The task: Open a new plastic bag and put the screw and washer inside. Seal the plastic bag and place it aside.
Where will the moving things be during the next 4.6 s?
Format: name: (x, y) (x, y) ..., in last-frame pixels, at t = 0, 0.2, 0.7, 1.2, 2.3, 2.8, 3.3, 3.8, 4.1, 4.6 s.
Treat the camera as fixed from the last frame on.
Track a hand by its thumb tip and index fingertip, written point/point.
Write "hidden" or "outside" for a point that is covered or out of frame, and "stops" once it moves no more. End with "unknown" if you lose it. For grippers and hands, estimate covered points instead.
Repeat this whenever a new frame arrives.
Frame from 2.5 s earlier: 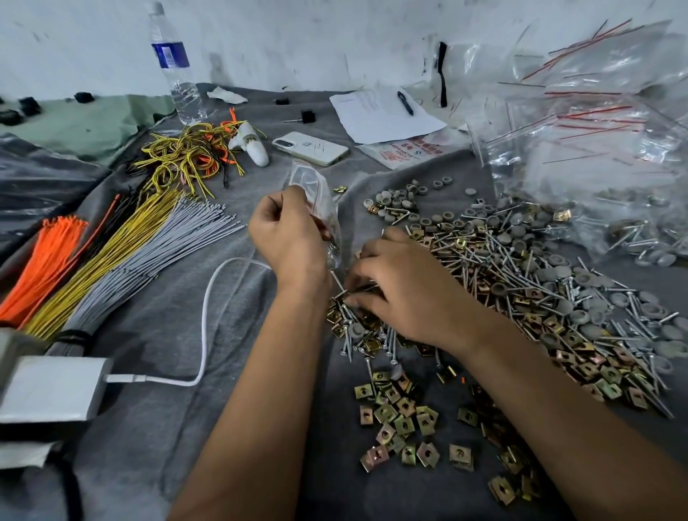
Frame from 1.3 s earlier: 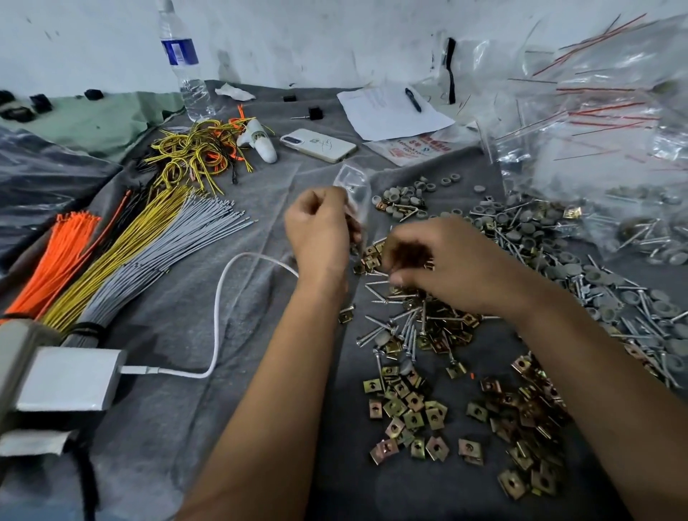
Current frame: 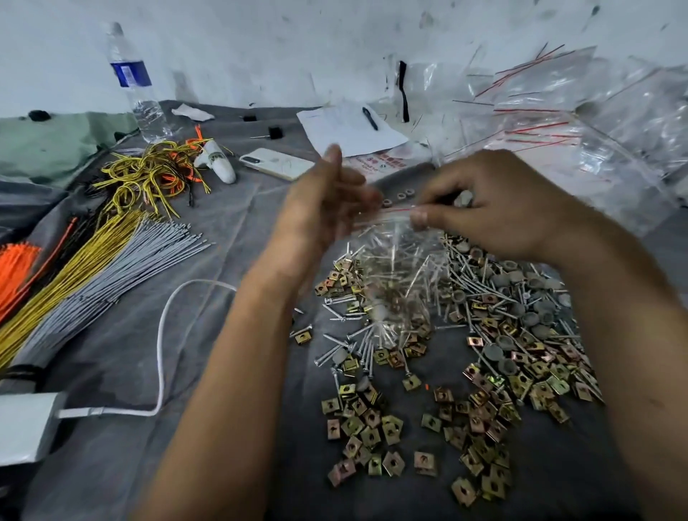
clear zip bag with red seal, full of screws and washers: (400, 269) (414, 253) (422, 276) (425, 269) (419, 287) (423, 281) (425, 274) (430, 280) (442, 277) (602, 193)
left hand: (340, 154)/(367, 186) (412, 253)/(402, 236) (403, 237)/(405, 251) (379, 227)/(399, 240) (405, 252)/(397, 258) (403, 246)/(399, 249) (394, 238)/(389, 244) (395, 244)/(392, 247) (413, 229)/(403, 241) (608, 146)/(570, 118)
right hand: (407, 213)/(408, 222) (422, 193)/(426, 207) (448, 219)/(449, 202) (448, 230)/(447, 230) (418, 240)/(413, 236) (428, 232)/(429, 229) (447, 220)/(446, 221) (444, 227)/(447, 222) (478, 217)/(479, 215) (598, 137)/(601, 145)

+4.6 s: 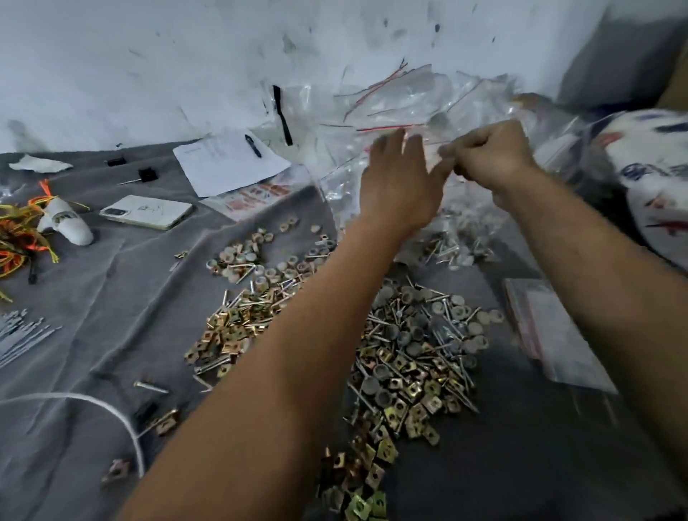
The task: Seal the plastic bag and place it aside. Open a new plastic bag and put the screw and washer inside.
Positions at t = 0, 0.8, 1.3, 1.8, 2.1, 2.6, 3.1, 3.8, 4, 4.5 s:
clear zip bag with red seal, full of screws and washers: (457, 199) (401, 196) stops
clear zip bag with red seal: (564, 333) (636, 338) (495, 210) (271, 286) (276, 278) (276, 294) (279, 288) (272, 305) (273, 307) (273, 279)
left hand: (442, 160)/(411, 136) (523, 171)/(479, 186) (426, 201)/(423, 205) (254, 271)/(234, 280) (291, 299)/(271, 300) (302, 294)/(302, 305) (280, 292)/(292, 308) (276, 284)/(281, 298) (261, 289)/(260, 303) (294, 294)/(281, 296)
right hand: (439, 150)/(443, 157) (563, 296)/(567, 291) (489, 169)/(511, 173) (267, 257)/(270, 260) (270, 275)/(282, 283) (288, 252)/(306, 296) (295, 272)/(297, 298) (288, 292)/(290, 312) (298, 289)/(302, 306) (288, 273)/(303, 299)

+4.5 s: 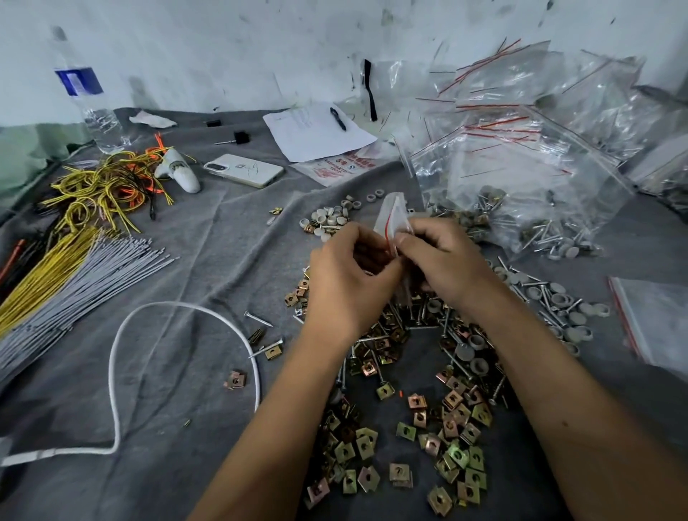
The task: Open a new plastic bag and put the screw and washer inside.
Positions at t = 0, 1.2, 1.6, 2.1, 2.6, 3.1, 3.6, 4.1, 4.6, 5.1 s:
clear zip bag with red seal: (394, 231) (367, 234) (354, 241) (359, 249) (362, 249) (361, 244) (368, 250) stops
silver screw with gray washer: hidden hidden (409, 246) (389, 234) hidden hidden hidden hidden hidden hidden
left hand: (393, 255)/(384, 254) (328, 235)/(340, 233) (361, 251)/(364, 258) (360, 242)/(366, 248) (356, 237)/(362, 246) (354, 238)/(360, 245) (352, 243)/(360, 250) (350, 242)/(358, 250) (354, 240)/(361, 248) (356, 242)/(362, 248)
right hand: (391, 233)/(401, 261) (399, 283)/(407, 265) (413, 240)/(412, 233) (388, 229)/(389, 220) (375, 223)/(375, 221) (372, 246)/(379, 229) (406, 279)/(412, 265) (412, 238)/(405, 232) (382, 231)/(375, 233) (377, 248)/(384, 243)

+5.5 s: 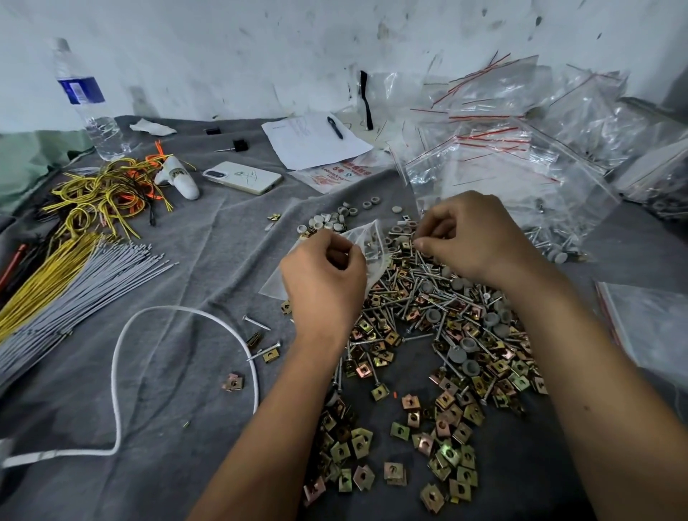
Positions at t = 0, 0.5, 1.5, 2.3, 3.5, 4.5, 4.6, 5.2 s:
clear zip bag with red seal: (364, 252) (366, 254) (372, 256) (369, 251) (374, 256) stops
left hand: (350, 248)/(358, 256) (350, 248)/(358, 256) (358, 250)/(365, 258) (354, 243)/(360, 249) (361, 248)/(367, 256) stops
right hand: (415, 243)/(416, 239) (411, 264)/(409, 260) (427, 261)/(427, 251) (426, 322)/(420, 312) (398, 278)/(396, 264) (449, 341)/(435, 327) (440, 336)/(424, 320) (393, 241)/(398, 228)

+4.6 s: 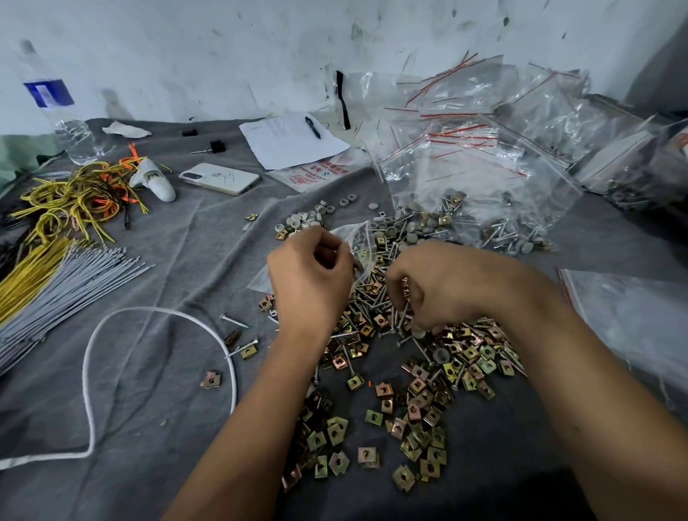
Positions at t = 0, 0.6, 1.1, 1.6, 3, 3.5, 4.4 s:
clear zip bag with red seal: (355, 252) (350, 251) (339, 239) (199, 184) (315, 252) (324, 254) (314, 252)
left hand: (339, 245)/(346, 254) (337, 245)/(343, 253) (321, 236)/(330, 244) (124, 101)/(159, 109) (296, 237)/(302, 241) (306, 244)/(311, 250) (295, 240)/(303, 246)
right hand: (412, 326)/(397, 311) (364, 236)/(368, 223) (381, 238)/(382, 232) (405, 323)/(391, 306) (368, 296)/(379, 289) (368, 252)/(371, 256) (340, 319)/(338, 300)

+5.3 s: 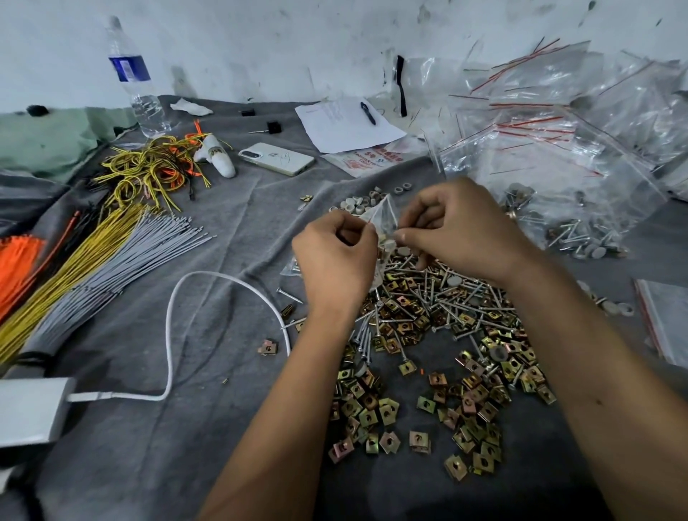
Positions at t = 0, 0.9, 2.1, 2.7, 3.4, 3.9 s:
clear zip bag with red seal: (378, 231) (361, 224) (372, 233) (381, 235) (373, 229) (380, 235)
left hand: (369, 227)/(375, 232) (343, 217)/(349, 220) (353, 220)/(361, 225) (363, 227)/(369, 231) (355, 221)/(360, 226) (362, 224)/(370, 230)
right hand: (396, 235)/(404, 233) (405, 272)/(411, 267) (393, 273)/(384, 261) (410, 263)/(410, 258) (380, 292)/(398, 284) (404, 243)/(410, 239)

